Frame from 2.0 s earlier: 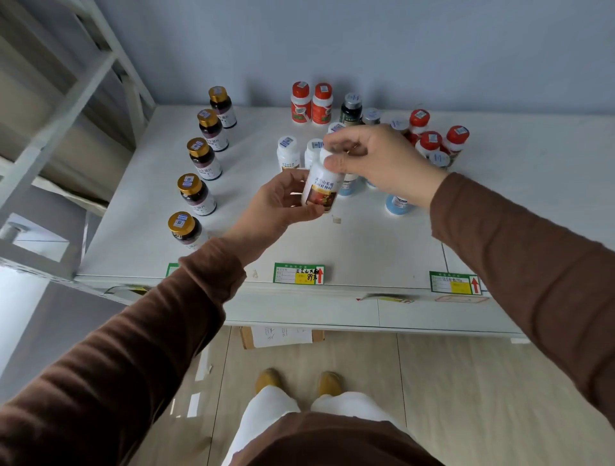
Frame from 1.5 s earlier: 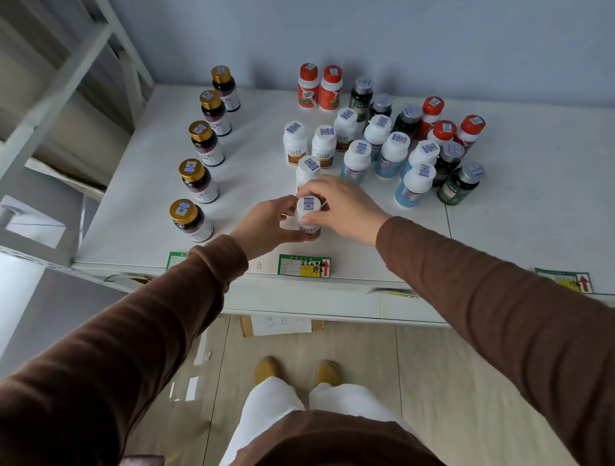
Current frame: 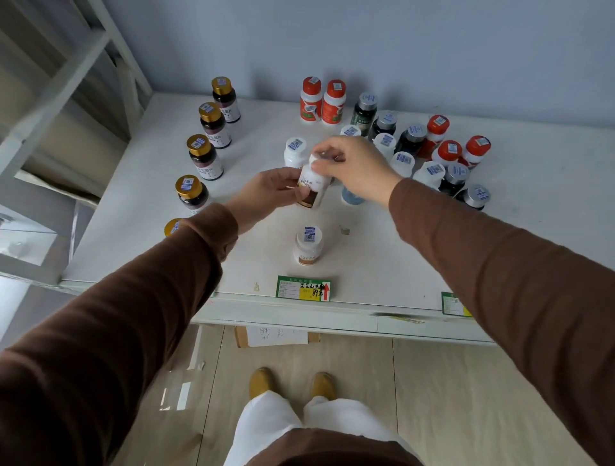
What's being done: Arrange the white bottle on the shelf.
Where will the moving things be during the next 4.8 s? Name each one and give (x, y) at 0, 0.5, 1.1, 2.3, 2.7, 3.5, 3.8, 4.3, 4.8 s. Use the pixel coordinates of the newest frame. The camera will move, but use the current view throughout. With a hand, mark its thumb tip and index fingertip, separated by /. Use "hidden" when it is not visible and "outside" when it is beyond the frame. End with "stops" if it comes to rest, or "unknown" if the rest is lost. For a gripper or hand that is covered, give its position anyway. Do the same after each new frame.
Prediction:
white bottle with brown label: (312, 183) (322, 170) (313, 187) (309, 207) stops
white bottle with brown label: (295, 154) (295, 154) (295, 154) (295, 154) (295, 157) (310, 120) (308, 155) (311, 168) (311, 171)
left hand: (306, 195)/(311, 184) (308, 174)/(323, 177) (319, 211)/(313, 185) (292, 177)/(290, 166) (298, 177)/(287, 161) (304, 135)/(309, 129) (307, 175)/(305, 156) (309, 186)/(306, 166) (295, 149)/(304, 138)
right hand: (312, 165)/(312, 154) (320, 131)/(324, 141) (317, 180)/(309, 161) (316, 141)/(307, 124) (294, 157)/(284, 144) (305, 93)/(307, 97) (307, 148)/(301, 132) (310, 169)/(303, 151) (332, 136)/(323, 119)

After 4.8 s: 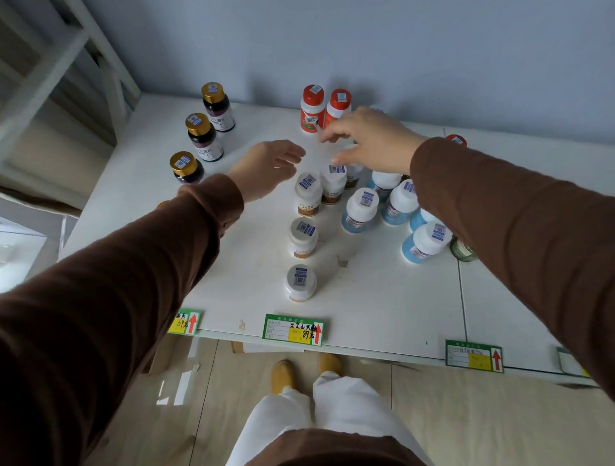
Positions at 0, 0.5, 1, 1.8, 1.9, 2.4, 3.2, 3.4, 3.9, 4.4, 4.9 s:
white bottle with brown label: (333, 183) (331, 146) (329, 104) (315, 150) (315, 155) (313, 160) stops
white bottle with brown label: (354, 175) (354, 175) (354, 175) (354, 175) (354, 175) (354, 175) (359, 84) (356, 66) (335, 88) (321, 122) (319, 123)
left hand: (290, 170)/(301, 157) (313, 148)/(322, 144) (309, 92)/(325, 114) (305, 167)/(308, 153) (305, 170)/(308, 155) (296, 141)/(310, 130) (341, 82)/(345, 100) (334, 53)/(349, 86) (322, 104)/(330, 95) (307, 141)/(316, 126) (306, 137)/(313, 124)
right hand: (332, 160)/(322, 139) (337, 143)/(325, 122) (337, 66)/(347, 88) (317, 147)/(309, 126) (316, 153)/(308, 134) (345, 118)/(333, 108) (363, 77)/(360, 70) (360, 39)/(366, 61) (336, 86)/(331, 66) (324, 123)/(313, 105) (321, 123)/(312, 103)

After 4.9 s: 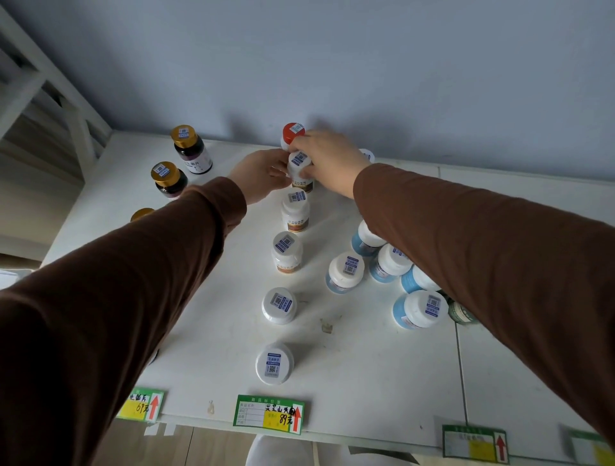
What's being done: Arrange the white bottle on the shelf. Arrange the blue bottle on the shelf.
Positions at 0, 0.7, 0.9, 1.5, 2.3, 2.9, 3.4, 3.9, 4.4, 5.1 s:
left hand: (286, 183)/(295, 167) (279, 181)/(278, 156) (287, 207)/(289, 175) (377, 443)/(381, 391) outside/(439, 449) (453, 450)/(438, 419) (454, 451)/(438, 418) (439, 447)/(436, 416) (409, 366)/(391, 331) (418, 338)/(405, 314)
right hand: (302, 170)/(292, 149) (337, 185)/(328, 163) (357, 216)/(348, 183) (450, 458)/(447, 406) outside (509, 460)/outside (508, 458)/outside outside (478, 356)/(472, 327) (430, 326)/(422, 296)

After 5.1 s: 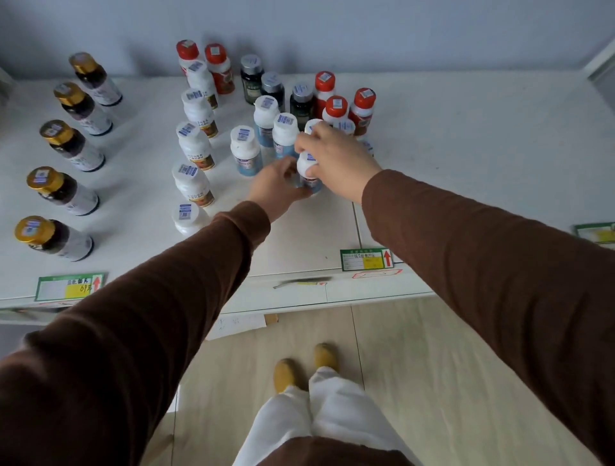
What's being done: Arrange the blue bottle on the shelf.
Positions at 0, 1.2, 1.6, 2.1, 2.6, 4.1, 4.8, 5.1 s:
blue bottle with white cap: (308, 172) (352, 140) (354, 147) (374, 208) (371, 213) stops
blue bottle with white cap: (314, 128) (314, 128) (314, 128) (314, 128) (314, 128) (314, 138) (321, 140) (358, 116)
left hand: (313, 190)/(302, 177) (360, 177)/(353, 148) (360, 185)/(355, 154) (381, 229)/(373, 207) (380, 233)/(373, 210) (316, 168)/(297, 146) (328, 162)/(312, 145) (352, 129)/(349, 129)
right hand: (312, 169)/(303, 148) (377, 96)/(345, 82) (370, 113)/(346, 91) (378, 212)/(371, 186) (375, 224)/(369, 200) (326, 147)/(317, 119) (324, 130)/(330, 117) (358, 78)/(355, 96)

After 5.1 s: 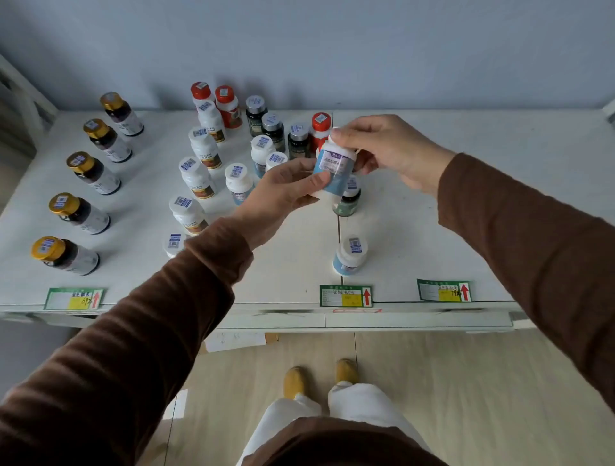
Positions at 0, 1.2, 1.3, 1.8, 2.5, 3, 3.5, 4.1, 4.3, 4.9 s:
blue bottle with white cap: (333, 164) (345, 204) (347, 201) (347, 209) stops
blue bottle with white cap: (277, 162) (277, 162) (277, 162) (277, 162) (278, 173) (285, 176) (332, 156) (335, 145) (318, 173) (341, 176)
left hand: (326, 177)/(329, 174) (344, 221)/(341, 198) (346, 219)/(344, 196) (343, 225)/(343, 201) (272, 197)/(263, 183) (287, 198)/(274, 188) (311, 157)/(333, 163) (334, 174)/(332, 147) (318, 199)/(315, 173) (336, 198)/(336, 172)
right hand: (330, 133)/(332, 146) (346, 205)/(346, 186) (348, 203)/(349, 184) (347, 212)/(348, 194) (278, 170)/(273, 148) (283, 170)/(282, 153) (328, 109)/(346, 131) (339, 136)/(341, 120) (320, 172)/(324, 157) (343, 182)/(339, 166)

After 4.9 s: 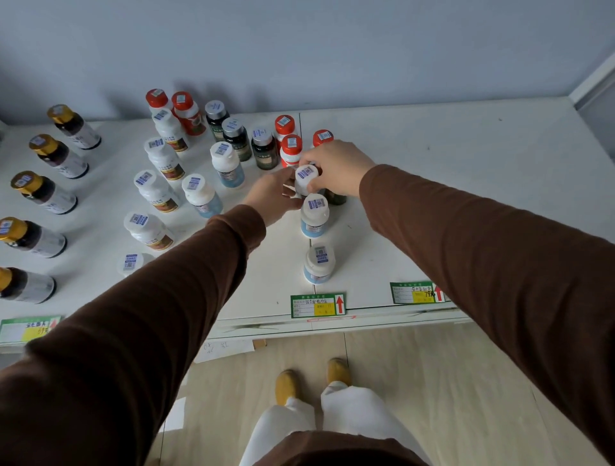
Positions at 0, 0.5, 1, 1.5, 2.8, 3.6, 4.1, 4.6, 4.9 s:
blue bottle with white cap: (202, 196) (202, 196) (202, 196) (202, 196) (202, 196) (202, 196) (202, 196) (194, 179) (195, 147)
dark green bottle with silver cap: (335, 196) (335, 196) (335, 196) (335, 196) (362, 140) (369, 133) stops
dark green bottle with silver cap: (296, 193) (296, 193) (296, 193) hidden (347, 125) stops
red bottle with red cap: (323, 139) (323, 139) (323, 139) (323, 139) (346, 103) stops
red bottle with red cap: (291, 151) (291, 151) (291, 151) (291, 151) (317, 131) (310, 128) (305, 126) (305, 126) hidden
left hand: (304, 203)/(303, 176) (307, 196)/(306, 170) (300, 196)/(302, 170) (292, 190)/(297, 168) (307, 130)/(325, 108) (192, 157)/(204, 147) (154, 169)/(162, 157) (187, 194)/(188, 175) (184, 159)/(207, 159)
right hand: (307, 188)/(303, 170) (313, 176)/(307, 154) (314, 184)/(307, 160) (328, 164)/(312, 151) (365, 141)/(341, 116) (248, 143)/(241, 137) (189, 170)/(181, 150) (189, 177)/(193, 160) (188, 115)/(196, 119)

